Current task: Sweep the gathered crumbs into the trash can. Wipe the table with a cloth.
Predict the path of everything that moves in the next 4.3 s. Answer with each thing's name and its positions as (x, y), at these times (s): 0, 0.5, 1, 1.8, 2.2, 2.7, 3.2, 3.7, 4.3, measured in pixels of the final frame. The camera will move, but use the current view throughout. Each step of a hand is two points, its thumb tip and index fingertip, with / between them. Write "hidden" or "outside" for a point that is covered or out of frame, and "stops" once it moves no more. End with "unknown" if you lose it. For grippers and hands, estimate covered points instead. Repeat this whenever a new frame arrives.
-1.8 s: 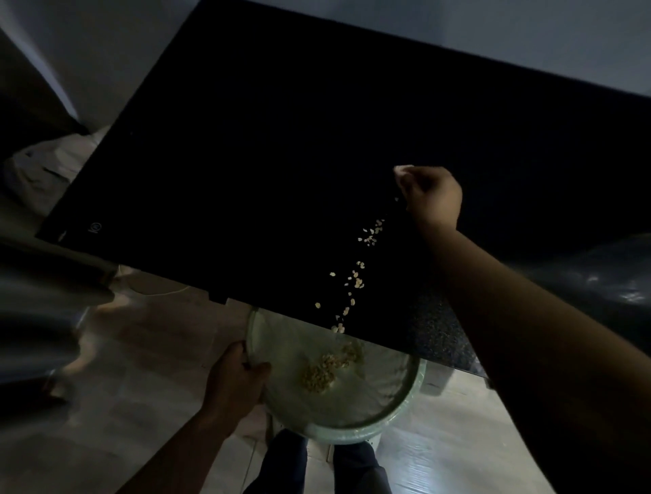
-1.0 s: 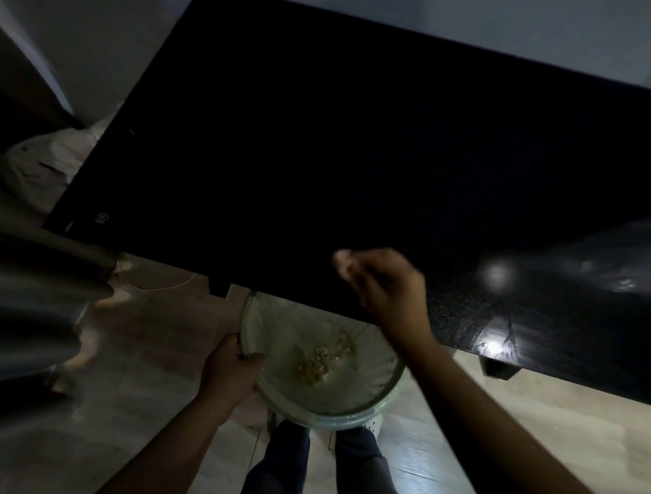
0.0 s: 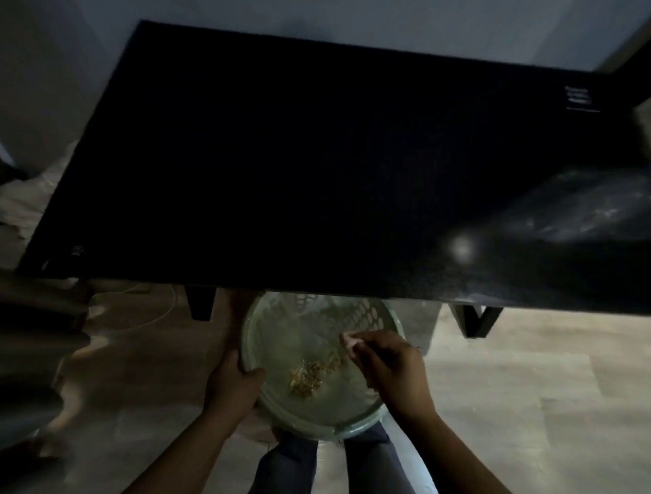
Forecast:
green plastic trash can: (320, 364) (450, 404) (567, 445) (468, 370) (463, 350) (456, 309) (464, 301) (521, 332) (521, 332)
pink dotted cloth: (351, 345) (523, 446) outside (535, 435) (507, 411) (493, 379) (497, 384) (573, 447) outside
pile of pale crumbs: (312, 375) (426, 424) (547, 461) (461, 384) (462, 366) (456, 330) (467, 320) (524, 348) hidden
left hand: (263, 370)/(260, 360) (393, 400)/(378, 387) (511, 428)/(504, 416) (434, 370)/(425, 358) (432, 359)/(424, 350) (432, 322)/(424, 315) (444, 323)/(430, 318) (513, 382)/(500, 369) outside
right hand: (357, 343)/(347, 341) (528, 444)/(530, 439) outside (543, 431)/(542, 424) (515, 407)/(513, 402) (503, 376)/(501, 370) (509, 381)/(505, 374) (589, 440)/(582, 433) outside

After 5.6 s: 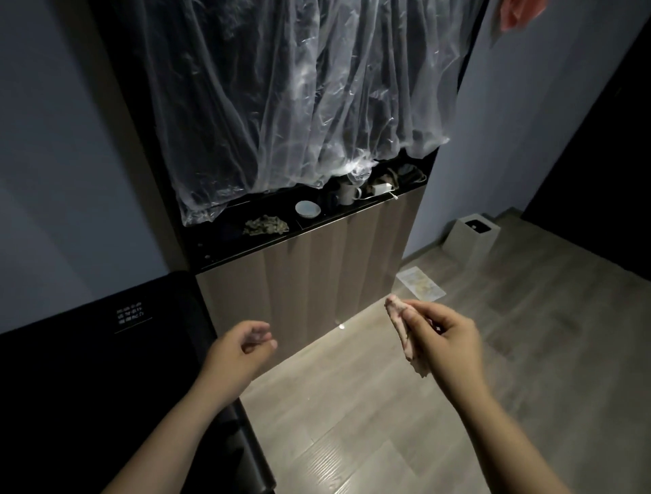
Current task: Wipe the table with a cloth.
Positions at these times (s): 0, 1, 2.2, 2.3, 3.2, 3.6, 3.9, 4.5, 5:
pink dotted cloth: (403, 329) (275, 244) (227, 242) stops
yellow-green checkered cloth: (265, 225) (265, 225) (265, 225) (265, 225) (257, 245) (242, 268) (222, 302) (203, 308) (176, 318)
left hand: (274, 344)/(271, 330) (210, 288)/(202, 282) (215, 289)/(204, 287) (218, 288)/(207, 286) (226, 293)/(216, 285) (231, 339)/(218, 337) (185, 392)/(170, 391) (151, 380)/(138, 379) (134, 353)/(115, 355)
right hand: (405, 305)/(394, 304) (268, 229)/(267, 236) (242, 260)/(230, 253) (254, 253)/(244, 246) (248, 236)/(248, 237) (229, 269)/(216, 264) (204, 299)/(202, 290) (191, 302)/(191, 295) (179, 327)/(173, 321)

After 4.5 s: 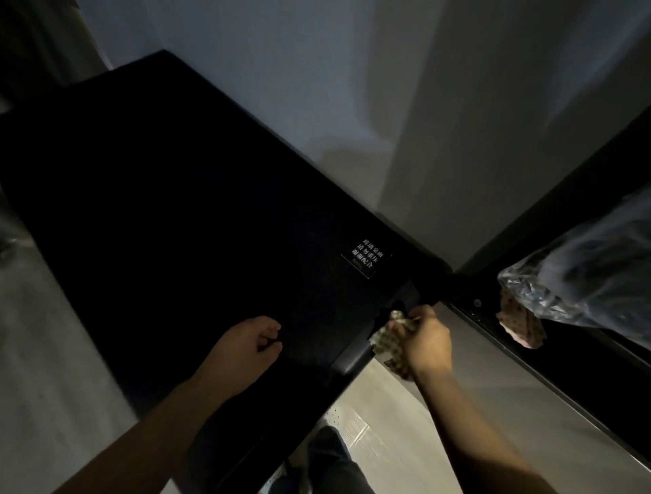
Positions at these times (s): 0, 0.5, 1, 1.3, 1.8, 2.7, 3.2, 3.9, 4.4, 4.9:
yellow-green checkered cloth: (392, 344) (374, 305) (404, 271) (415, 261) (399, 282) (389, 296) (386, 308) (356, 339) (342, 354) (283, 416)
left hand: (280, 346)/(281, 328) (314, 298)/(312, 277) (327, 294)/(327, 265) (324, 299)/(323, 271) (323, 300)/(323, 272) (322, 302)/(322, 272) (298, 328)/(305, 292) (278, 343)/(290, 304) (278, 344)/(289, 305) (241, 382)/(246, 343)
right hand: (395, 322)/(406, 316) (366, 315)/(373, 303) (412, 279)/(418, 267) (421, 266)/(425, 263) (409, 281)/(413, 276) (379, 307)/(393, 294) (383, 316)/(393, 303) (349, 348)/(363, 332) (344, 361)/(356, 344) (292, 416)/(294, 391)

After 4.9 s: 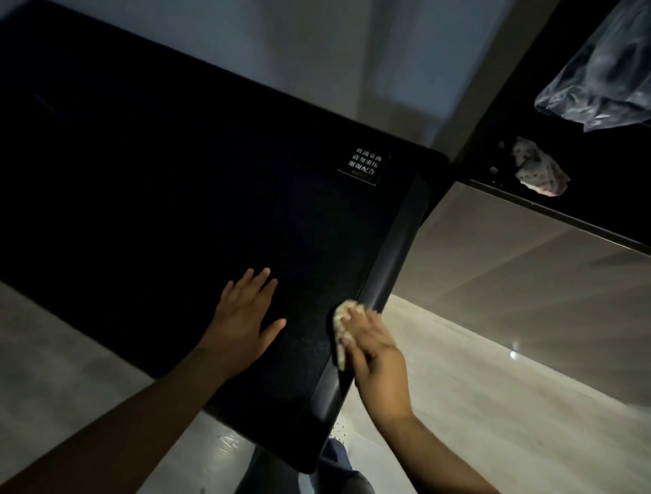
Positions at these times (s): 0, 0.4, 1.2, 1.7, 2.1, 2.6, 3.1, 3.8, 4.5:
yellow-green checkered cloth: (346, 328) (341, 345) (292, 434) (337, 402) (389, 242) (412, 153) (407, 151) (406, 151) (399, 181)
left hand: (283, 320)/(270, 286) (267, 364)/(253, 323) (208, 430)/(215, 378) (215, 383)/(223, 335) (287, 276)/(285, 242) (314, 213)/(307, 193) (318, 214)/(309, 190) stops
right hand: (347, 335)/(341, 310) (331, 366)/(337, 331) (287, 465)/(282, 427) (339, 375)/(355, 368) (388, 233)/(403, 217) (395, 155)/(406, 154) (408, 160)/(406, 144) (402, 158)/(405, 145) (385, 185)/(395, 172)

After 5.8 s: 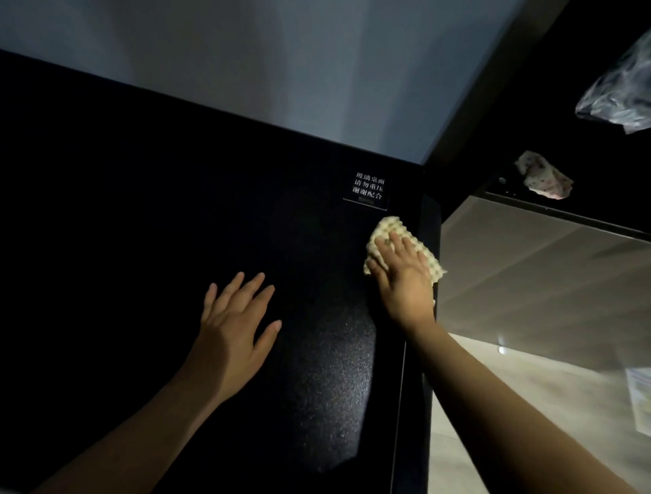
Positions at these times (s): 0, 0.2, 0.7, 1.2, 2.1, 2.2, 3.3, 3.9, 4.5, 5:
yellow-green checkered cloth: (401, 251) (375, 298) (397, 291) (399, 310) outside outside (364, 379) (397, 184) (371, 177) (379, 179)
left hand: (278, 320)/(272, 285) (276, 330)/(271, 290) (265, 355)/(261, 308) (243, 412)/(248, 350) outside/(179, 459) outside/(159, 472) (187, 426)/(192, 363) (279, 231)/(273, 201) (277, 224)/(272, 206) (276, 223)/(272, 205)
right hand: (372, 259)/(377, 238) (342, 320)/(343, 287) (362, 302)/(368, 279) (381, 331)/(383, 308) outside/(290, 442) outside (369, 363)/(366, 349) (400, 166)/(400, 161) (346, 182)/(344, 184) (354, 168)/(355, 172)

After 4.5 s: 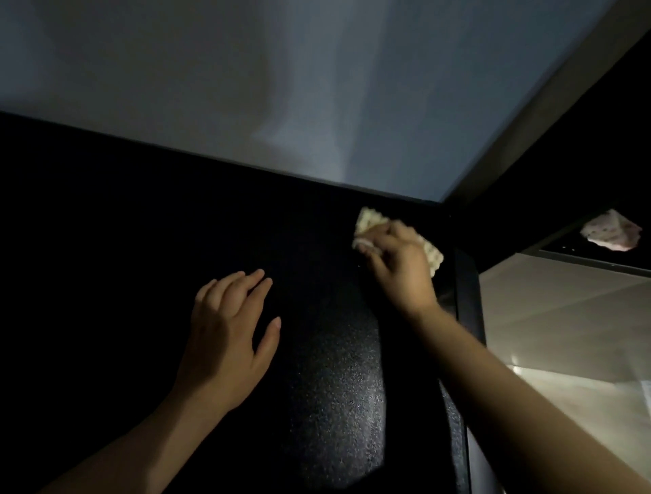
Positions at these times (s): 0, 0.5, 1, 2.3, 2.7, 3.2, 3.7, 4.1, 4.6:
yellow-green checkered cloth: (392, 236) (398, 233) (398, 256) (403, 294) (337, 420) (385, 328) (391, 319) (342, 480) outside
left hand: (277, 318)/(266, 284) (276, 317)/(266, 284) (275, 317)/(265, 282) (274, 316)/(265, 279) (273, 316)/(264, 280) (274, 316)/(264, 280) (273, 317)/(264, 280) (226, 435)/(237, 387) outside/(214, 444)
right hand: (360, 245)/(356, 244) (367, 222)/(367, 224) (392, 242)/(390, 242) (398, 291)/(400, 278) (330, 431)/(322, 406) (376, 343)/(371, 319) (378, 324)/(378, 308) outside/(326, 468) outside

